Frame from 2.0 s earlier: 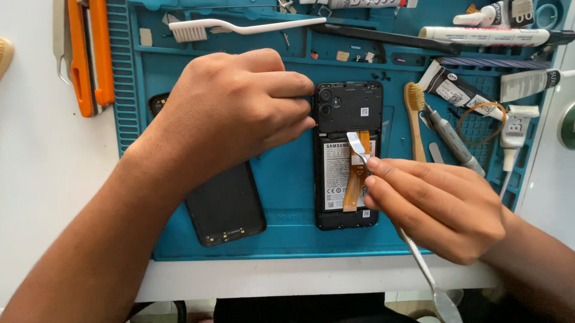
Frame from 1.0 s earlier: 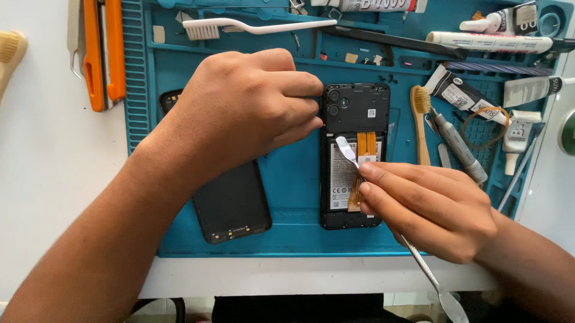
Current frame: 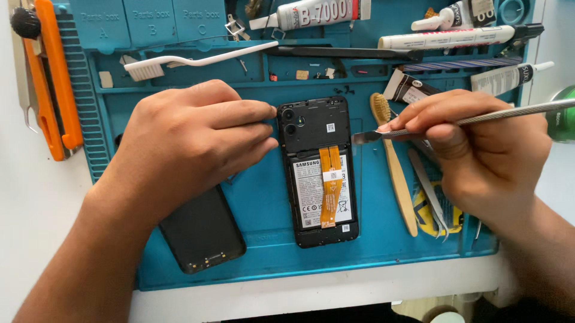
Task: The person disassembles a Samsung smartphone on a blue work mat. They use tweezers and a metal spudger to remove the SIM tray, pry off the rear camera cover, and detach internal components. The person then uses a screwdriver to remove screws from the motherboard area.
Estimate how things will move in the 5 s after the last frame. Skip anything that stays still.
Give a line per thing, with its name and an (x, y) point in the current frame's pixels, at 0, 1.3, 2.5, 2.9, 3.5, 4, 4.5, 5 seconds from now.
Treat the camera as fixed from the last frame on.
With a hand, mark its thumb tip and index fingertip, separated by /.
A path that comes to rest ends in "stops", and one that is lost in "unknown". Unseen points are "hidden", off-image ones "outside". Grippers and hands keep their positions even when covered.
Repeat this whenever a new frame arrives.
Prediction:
double-ended metal spatula spudger: (476, 119) outside (511, 170) (490, 159) (459, 129) (454, 132) (454, 126) (494, 183)
right hand: (430, 132)/(414, 123) (569, 138)/(502, 118) (448, 114)/(428, 116) (452, 111)/(430, 116) (439, 98)/(416, 105) (439, 97)/(418, 105) (440, 88)/(419, 98) (473, 130)/(474, 180)

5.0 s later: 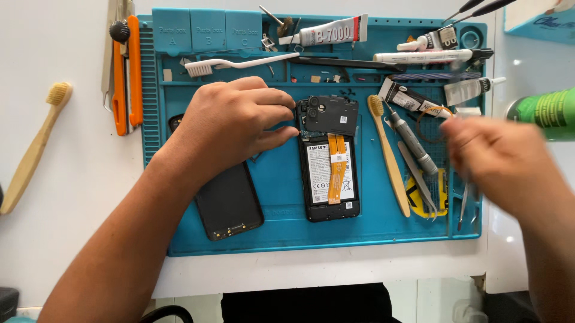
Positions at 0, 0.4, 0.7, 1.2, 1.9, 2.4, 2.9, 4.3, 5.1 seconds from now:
double-ended metal spatula spudger: (461, 148) (425, 148) (426, 159) (429, 181) stops
black rear camera cover: (332, 115) (332, 115) (332, 115) (335, 119) (358, 74) (340, 68) (327, 72) (326, 78) (326, 78)
left hand: (294, 129)/(287, 119) (290, 123)/(285, 114) (287, 120)/(283, 116) (283, 118)/(278, 117) (283, 118)/(279, 116) (282, 119)/(278, 117) (283, 118)/(279, 116) (293, 130)/(301, 115) (236, 66)/(241, 71)
right hand: (450, 127)/(455, 168) (412, 148)/(442, 170) (405, 137)/(423, 131) (354, 136)/(358, 100) (387, 59)/(383, 57) (364, 57)/(364, 49) (349, 60)/(357, 55) (368, 187)/(365, 153) (473, 148)/(469, 147)

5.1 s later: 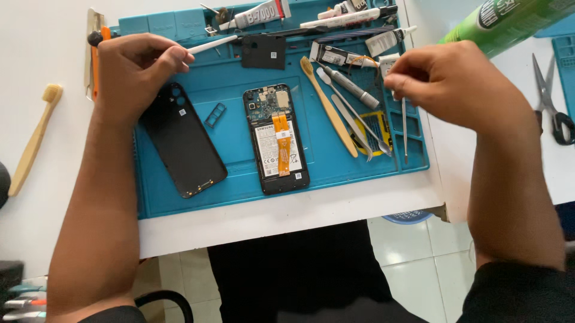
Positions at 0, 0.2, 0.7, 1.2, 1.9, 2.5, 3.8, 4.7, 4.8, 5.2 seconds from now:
double-ended metal spatula spudger: (353, 111) (353, 111) (351, 115) (406, 69) (374, 40) (357, 117) (338, 127) stops
thin translucent pry stick: (404, 121) (404, 121) (404, 121) (404, 121) (404, 121) hidden (413, 78) (297, 34) (298, 35) (296, 29)
left hand: (181, 48)/(188, 54) (182, 49)/(188, 56) (186, 57)/(189, 54) (196, 57)/(197, 60) (205, 60)/(206, 62) (204, 62)/(206, 63) (204, 63)/(201, 65) (231, 86)/(230, 82) stops
right hand: (388, 82)/(389, 85) (370, 116)/(376, 119) (361, 128)/(368, 133) (430, 76)/(403, 79) (401, 12)/(381, 41) (338, 100)/(356, 116) (408, 100)/(404, 104) (297, 61)/(296, 66) (299, 60)/(297, 63) (311, 48)/outside

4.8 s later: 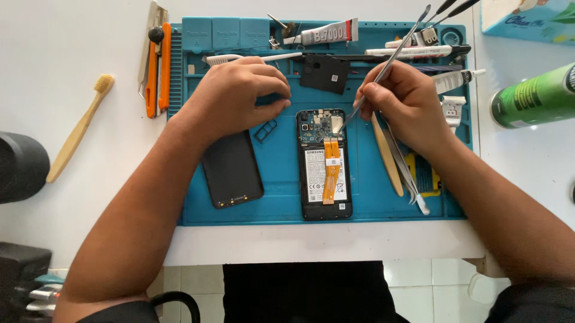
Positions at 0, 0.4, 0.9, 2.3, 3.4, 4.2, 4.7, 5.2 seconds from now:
thin translucent pry stick: (385, 69) (391, 66) (436, 45) (376, 79) (369, 70) (350, 77) (345, 73) (351, 76)
left hand: (288, 101)/(287, 97) (289, 100)/(288, 96) (288, 101)/(288, 97) (295, 117)/(294, 112) stops
right hand: (367, 88)/(363, 90) (385, 78)/(416, 16) (425, 49)/(408, 42) (364, 92)/(359, 94) (365, 73)/(367, 62) (346, 84)/(349, 74) (341, 79)/(341, 58) (349, 88)/(350, 71)

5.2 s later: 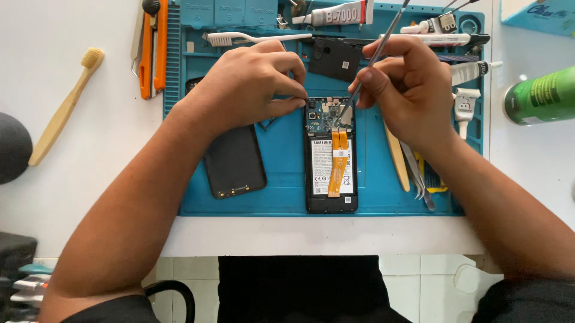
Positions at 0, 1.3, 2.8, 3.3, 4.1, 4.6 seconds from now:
thin translucent pry stick: (372, 61) (354, 60) (451, 134) (452, 139) stops
right hand: (365, 75)/(368, 56) (348, 64)/(351, 46) (446, 133)/(455, 112) (353, 177)/(362, 160) (344, 163)/(358, 166) (349, 220)/(360, 185)

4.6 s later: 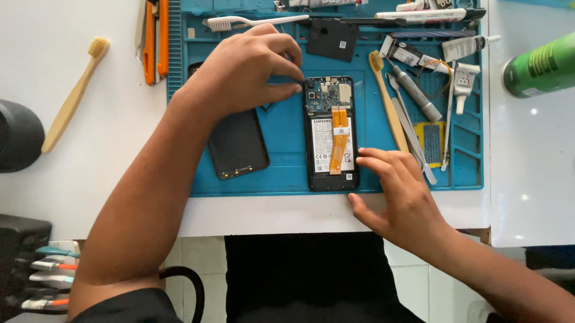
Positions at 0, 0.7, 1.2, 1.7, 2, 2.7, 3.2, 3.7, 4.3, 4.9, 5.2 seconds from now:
opened Samsung smartphone: (331, 134) (331, 133) (329, 113) (326, 108) stops
gray precision screwdriver: (416, 93) (416, 93) (416, 93) (416, 93) (416, 93) (408, 89) (479, 42) (429, 62) (417, 107) (417, 105) (408, 113)
left hand: (300, 89)/(300, 79) (302, 88)/(304, 77) (297, 68)/(299, 58) (289, 64)/(294, 55) (288, 63)/(293, 53) (285, 63)/(291, 57) (283, 62)/(290, 52) (283, 64)/(289, 55) (283, 65)/(288, 56) (287, 72)/(292, 52) (289, 77)/(293, 54)
right hand: (351, 198)/(361, 162) (356, 192)/(362, 159) (354, 172)/(361, 146) (444, 132)/(440, 121) (464, 108)/(460, 101) (410, 117)/(422, 106) (496, 25)/(503, 18) (445, 39)/(438, 23) (389, 131)/(444, 80) (389, 124)/(437, 79) (383, 136)/(429, 89)

